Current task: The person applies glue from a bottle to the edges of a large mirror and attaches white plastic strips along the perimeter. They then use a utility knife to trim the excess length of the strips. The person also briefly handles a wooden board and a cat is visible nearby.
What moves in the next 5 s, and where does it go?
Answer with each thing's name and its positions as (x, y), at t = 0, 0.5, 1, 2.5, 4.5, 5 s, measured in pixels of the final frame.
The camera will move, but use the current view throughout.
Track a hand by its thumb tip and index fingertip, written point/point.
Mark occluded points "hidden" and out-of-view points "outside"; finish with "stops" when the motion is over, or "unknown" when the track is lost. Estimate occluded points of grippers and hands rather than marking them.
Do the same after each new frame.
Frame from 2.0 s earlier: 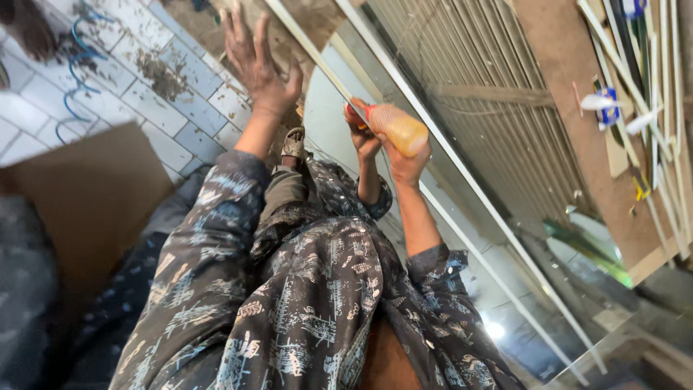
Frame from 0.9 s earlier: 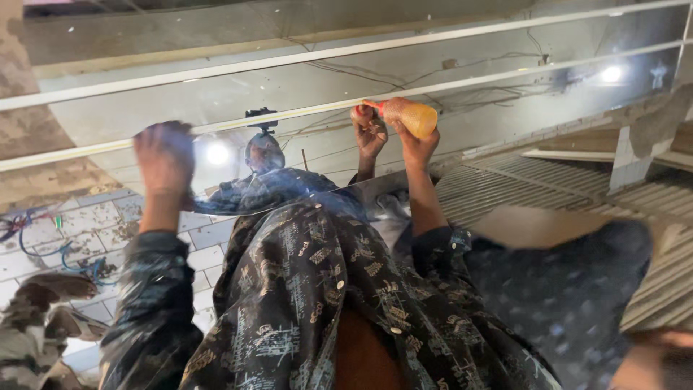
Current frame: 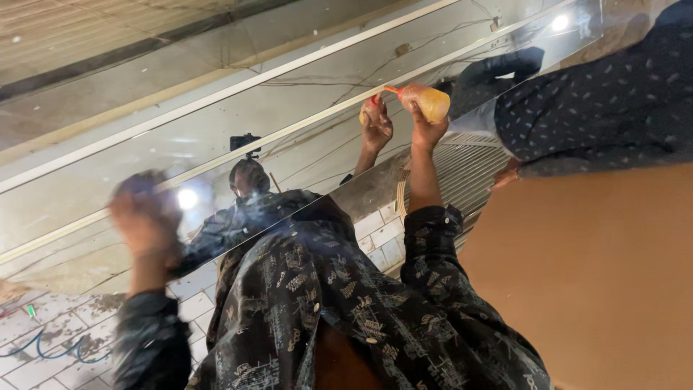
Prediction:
orange glue bottle with red nozzle: (424, 102) (476, 82) (515, 66) (526, 48) outside outside
long white plastic strip: (276, 135) (319, 118) (299, 130) (349, 106) (447, 47) (429, 50)
left hand: (169, 195)/(154, 183) (209, 176)/(208, 168) (116, 225)/(112, 221) (254, 151)/(248, 146) (275, 139)/(265, 133) (366, 99)/(365, 85)
right hand: (411, 93)/(430, 84) (464, 72)/(487, 67) (504, 55)/(515, 56) (520, 57)/(501, 49) outside (403, 99)/(411, 58)

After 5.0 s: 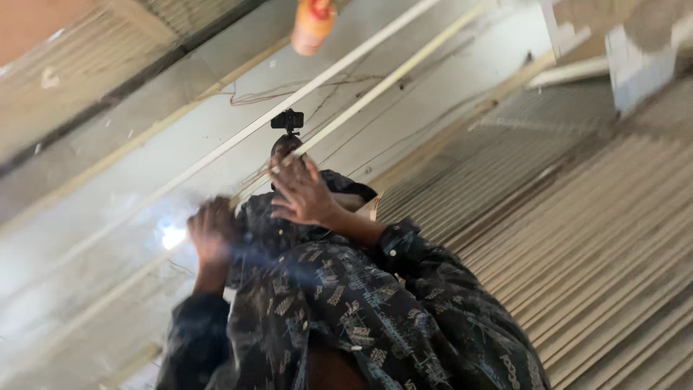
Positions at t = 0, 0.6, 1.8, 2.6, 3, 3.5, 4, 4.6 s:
long white plastic strip: (247, 192) (209, 207) (179, 204) (85, 297) (66, 316) (50, 344) (126, 282) (169, 244)
left hand: (231, 213)/(225, 200) (186, 230)/(179, 224) (139, 238)/(133, 234) (126, 349)/(104, 349) (148, 306)/(122, 297) (129, 293)/(116, 279) (132, 326)/(93, 313) (162, 324)/(157, 315)
right hand: (270, 209)/(270, 164) (311, 195)/(271, 187) (287, 190)/(245, 181) (128, 326)/(72, 335) outside outside outside (112, 350)/(71, 331)

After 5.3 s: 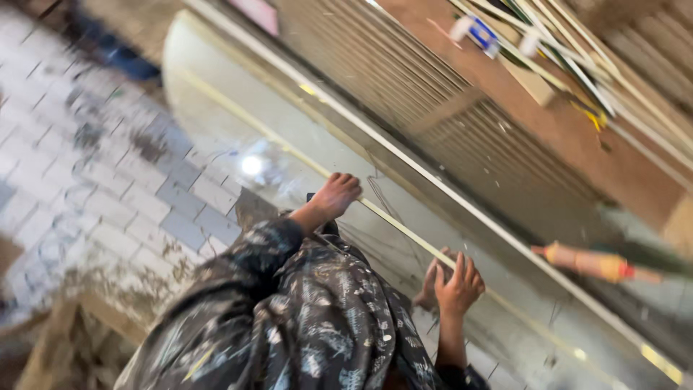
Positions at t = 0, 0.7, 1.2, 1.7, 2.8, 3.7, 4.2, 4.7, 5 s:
orange glue bottle with red nozzle: (604, 266) (604, 266) (604, 266) (604, 266) (604, 266) (604, 266) (605, 259) (618, 249) (549, 181)
long white plastic strip: (390, 220) (328, 170) (277, 121) (227, 86) (163, 26) (152, 15) stops
long white plastic strip: (422, 171) (422, 171) (422, 171) (422, 171) (422, 171) (389, 157) (409, 186) (405, 179) (393, 163)
left hand: (352, 198)/(357, 191) (322, 168)/(327, 147) (271, 132)/(292, 101) (188, 29)/(194, 16) (230, 74)/(249, 51) (324, 138)/(339, 124) (364, 161)/(370, 158) (379, 169)/(392, 157) (338, 136)/(343, 121)
right hand: (437, 265)/(460, 251) (462, 253)/(468, 253) (393, 200)/(399, 197) (412, 230)/(426, 230) (329, 188)/(338, 189) (432, 245)/(452, 236) (572, 237)/(586, 235) (635, 228)/(638, 228) (581, 194)/(559, 174)

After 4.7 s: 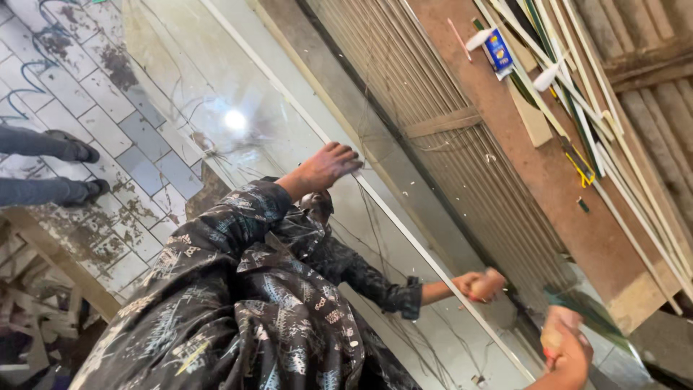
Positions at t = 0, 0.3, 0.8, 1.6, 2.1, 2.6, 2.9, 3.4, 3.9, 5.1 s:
orange glue bottle with red nozzle: (561, 334) (513, 247) outside outside (294, 78) (372, 202) (397, 253) (413, 300) (429, 337) outside
long white plastic strip: (368, 190) (366, 175) (373, 182) (362, 174) (382, 205) (348, 187) (356, 209) (359, 216) (359, 222) (360, 225)
left hand: (341, 172)/(359, 163) (304, 122)/(314, 106) (290, 114)/(300, 89) (293, 115)/(302, 94) (265, 150)/(284, 129) (310, 168)/(322, 148) (338, 189)/(346, 184) (260, 98)/(267, 96) (267, 104)/(278, 92) (326, 190)/(339, 179)
right hand: (585, 315)/(588, 314) (542, 267)/(528, 236) (247, 27)/outside outside (299, 101)/(324, 91) (363, 206)/(384, 206) (387, 250)/(406, 255) (407, 296)/(418, 306) (429, 329)/(436, 343) outside

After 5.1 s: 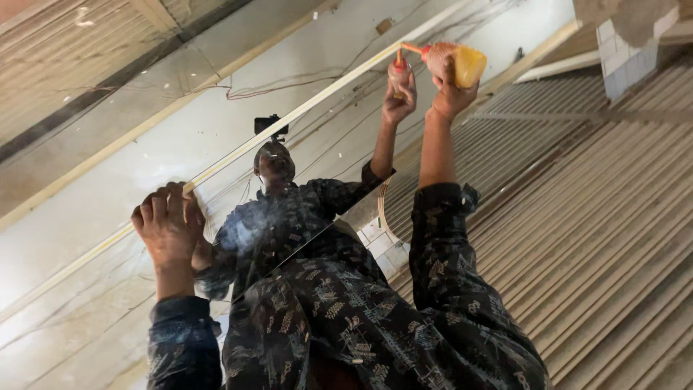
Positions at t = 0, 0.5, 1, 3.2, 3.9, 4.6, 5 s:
orange glue bottle with red nozzle: (456, 63) (527, 49) (529, 55) outside stops
long white plastic strip: (254, 141) (254, 147) (247, 154) (258, 160) (252, 157) (224, 175) (218, 182)
left hand: (186, 207)/(170, 193) (104, 258)/(103, 254) (86, 268)/(83, 265) (118, 261)/(126, 244) (216, 184)/(213, 177) (192, 200)/(187, 195) (165, 220)/(169, 213)
right hand: (451, 49)/(473, 47) (521, 24)/(536, 28) (517, 30)/(534, 34) (431, 4)/outside (294, 194)/(268, 160) (288, 205)/(241, 198) (325, 179)/(281, 172)

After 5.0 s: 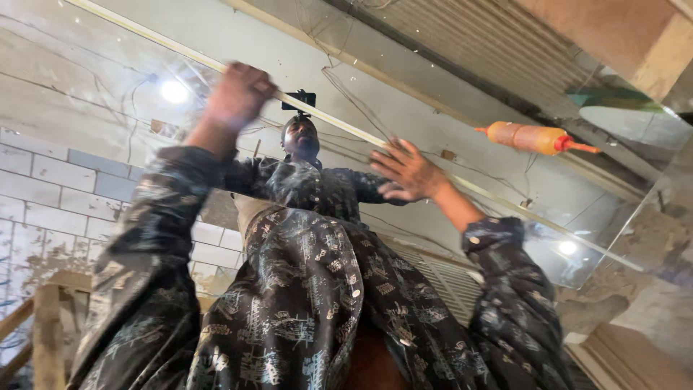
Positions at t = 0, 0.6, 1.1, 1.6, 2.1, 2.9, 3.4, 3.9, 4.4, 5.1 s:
long white plastic strip: (330, 119) (313, 112) (305, 119) (294, 126) (274, 111) (233, 112) (260, 120) (317, 137) (321, 153) (311, 140)
left hand: (270, 93)/(277, 93) (236, 77)/(241, 76) (175, 66)/(183, 60) (232, 96)/(237, 87) (211, 82)/(216, 75) (286, 147)/(284, 108) (287, 148)/(286, 107) (248, 172)/(250, 168) (209, 108)/(214, 103) (223, 103)/(224, 97)
right hand: (382, 198)/(370, 163) (377, 196)/(363, 161) (357, 196)/(341, 161) (273, 178)/(246, 131) (294, 179)/(272, 138) (59, 110)/outside (133, 130)/(77, 75) (260, 170)/(242, 124) (344, 206)/(353, 175) (376, 241)/(384, 255)

